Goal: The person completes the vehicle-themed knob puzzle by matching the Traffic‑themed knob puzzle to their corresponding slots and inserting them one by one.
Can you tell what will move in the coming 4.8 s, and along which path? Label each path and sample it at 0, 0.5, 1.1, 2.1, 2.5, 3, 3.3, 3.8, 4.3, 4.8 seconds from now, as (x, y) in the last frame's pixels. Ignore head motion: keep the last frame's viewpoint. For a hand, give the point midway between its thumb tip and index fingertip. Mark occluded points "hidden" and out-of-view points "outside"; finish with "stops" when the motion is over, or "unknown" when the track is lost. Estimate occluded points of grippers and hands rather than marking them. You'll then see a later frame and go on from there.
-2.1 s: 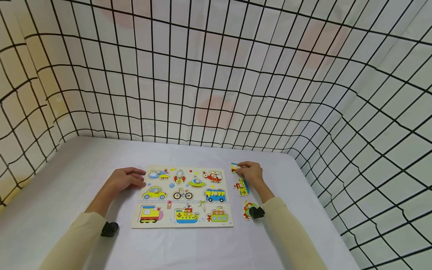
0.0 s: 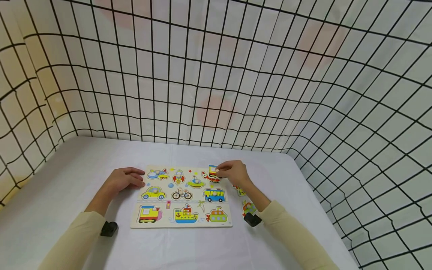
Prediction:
train puzzle piece: (217, 172) (196, 181) (167, 199) (149, 214) stops
right hand: (219, 171) (198, 180) (171, 198) (154, 213) (152, 213) (151, 215) (151, 215) (151, 214) (157, 208) (178, 190)

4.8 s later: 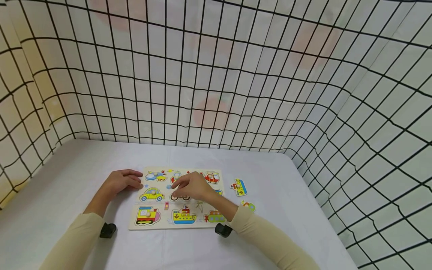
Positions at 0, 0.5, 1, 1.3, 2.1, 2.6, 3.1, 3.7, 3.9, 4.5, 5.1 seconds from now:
ship puzzle piece: (240, 187) (240, 187) (240, 187) (240, 187) (239, 188) (239, 188) (239, 188) (234, 188) (231, 188) (210, 200) (193, 213)
right hand: (176, 191) (204, 181) (229, 174) (237, 176) (239, 185) (240, 186) (240, 186) (236, 184) (231, 184) (211, 195) (196, 209)

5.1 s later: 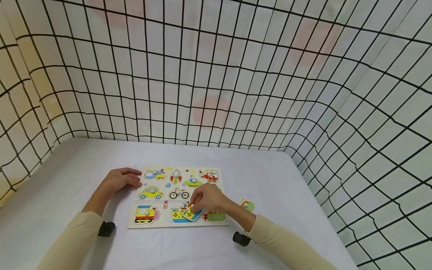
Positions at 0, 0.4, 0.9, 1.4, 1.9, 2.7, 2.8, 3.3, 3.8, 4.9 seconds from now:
ship puzzle piece: (192, 211) (188, 213) (186, 213) stops
right hand: (195, 208) (191, 210) (191, 210) (190, 211) (186, 212) (186, 213) (186, 213) (187, 210) (206, 198) (246, 200)

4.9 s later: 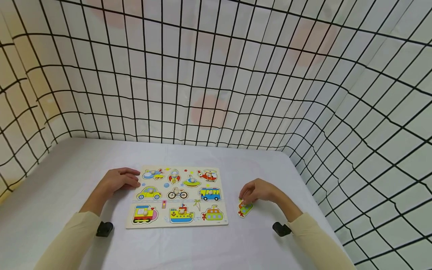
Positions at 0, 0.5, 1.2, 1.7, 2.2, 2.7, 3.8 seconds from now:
submarine puzzle piece: (245, 208) (245, 208) (243, 207) (231, 209) (218, 215) (214, 216) (213, 216)
right hand: (245, 200) (247, 204) (245, 203) (233, 205) (221, 210) (216, 211) (216, 212)

